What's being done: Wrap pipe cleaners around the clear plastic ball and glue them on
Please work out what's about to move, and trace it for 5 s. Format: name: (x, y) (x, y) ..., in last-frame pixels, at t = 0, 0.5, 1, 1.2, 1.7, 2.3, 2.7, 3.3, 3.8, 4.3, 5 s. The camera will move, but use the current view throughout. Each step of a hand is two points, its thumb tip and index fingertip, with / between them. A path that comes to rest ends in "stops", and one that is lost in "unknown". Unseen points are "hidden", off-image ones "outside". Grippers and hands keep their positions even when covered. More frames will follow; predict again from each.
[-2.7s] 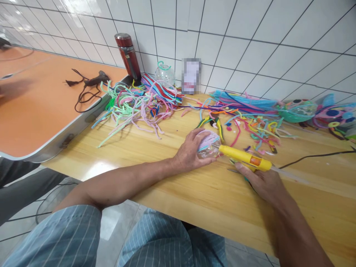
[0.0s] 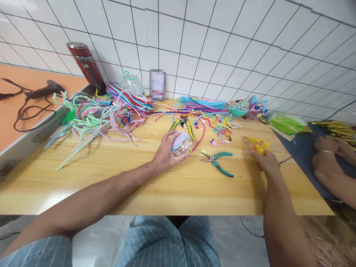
hot pink pipe cleaner: (203, 134) (202, 134) (200, 129) (196, 126) (190, 116) (189, 116) (189, 115) (191, 116) (188, 118) (189, 120) (181, 127)
left hand: (187, 154)/(181, 134) (184, 149)/(177, 130) (187, 150)/(177, 130) (187, 151)/(179, 131) (189, 153)/(181, 132) (189, 153)/(182, 133) (187, 151)/(182, 134) (183, 140)/(184, 135) (179, 145)/(180, 136) (179, 147)/(181, 137) (178, 149)/(180, 137)
right hand: (251, 148)/(256, 155) (199, 152)/(195, 151) (199, 142)/(197, 144) (196, 136)/(195, 139) (187, 136)/(188, 138) (187, 137)/(187, 139) (187, 138)/(187, 140) (187, 140)/(187, 142) (184, 142)/(184, 144) (182, 143)/(180, 142) (184, 138)/(181, 135)

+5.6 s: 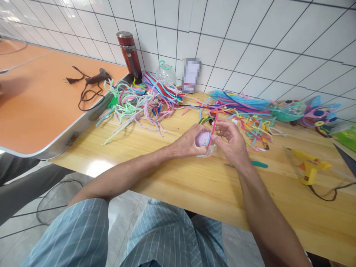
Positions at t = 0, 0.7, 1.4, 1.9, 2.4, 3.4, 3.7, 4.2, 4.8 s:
hot pink pipe cleaner: (214, 126) (210, 127) (210, 127) (210, 126) (208, 124) (210, 127) (210, 127) (208, 130) (208, 130)
right hand: (212, 135)/(213, 126) (211, 135)/(210, 131) (213, 135)/(210, 133) (215, 134)/(214, 131) (210, 144)/(208, 139) (211, 145)/(208, 139) (207, 152)/(211, 133) (202, 154)/(209, 130) (202, 154)/(210, 129)

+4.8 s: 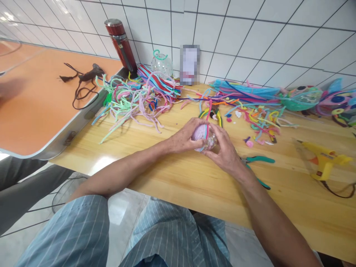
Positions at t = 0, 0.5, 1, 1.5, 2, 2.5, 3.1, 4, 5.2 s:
left hand: (207, 143)/(211, 125) (207, 141)/(208, 123) (206, 142)/(208, 124) (207, 145)/(209, 125) (206, 149)/(211, 128) (206, 150)/(214, 128) (204, 149)/(213, 129) (205, 150)/(213, 129) (204, 140)/(211, 127)
right hand: (202, 150)/(210, 123) (201, 148)/(209, 123) (201, 148)/(209, 123) (200, 149)/(214, 122) (207, 145)/(212, 123) (206, 145)/(211, 125) (207, 144)/(211, 122) (205, 148)/(211, 123) (202, 149)/(211, 121)

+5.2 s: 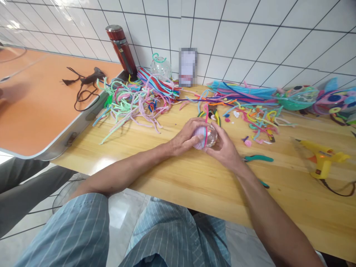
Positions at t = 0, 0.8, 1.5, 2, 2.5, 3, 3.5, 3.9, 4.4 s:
left hand: (202, 139)/(209, 126) (205, 141)/(208, 124) (206, 139)/(205, 122) stops

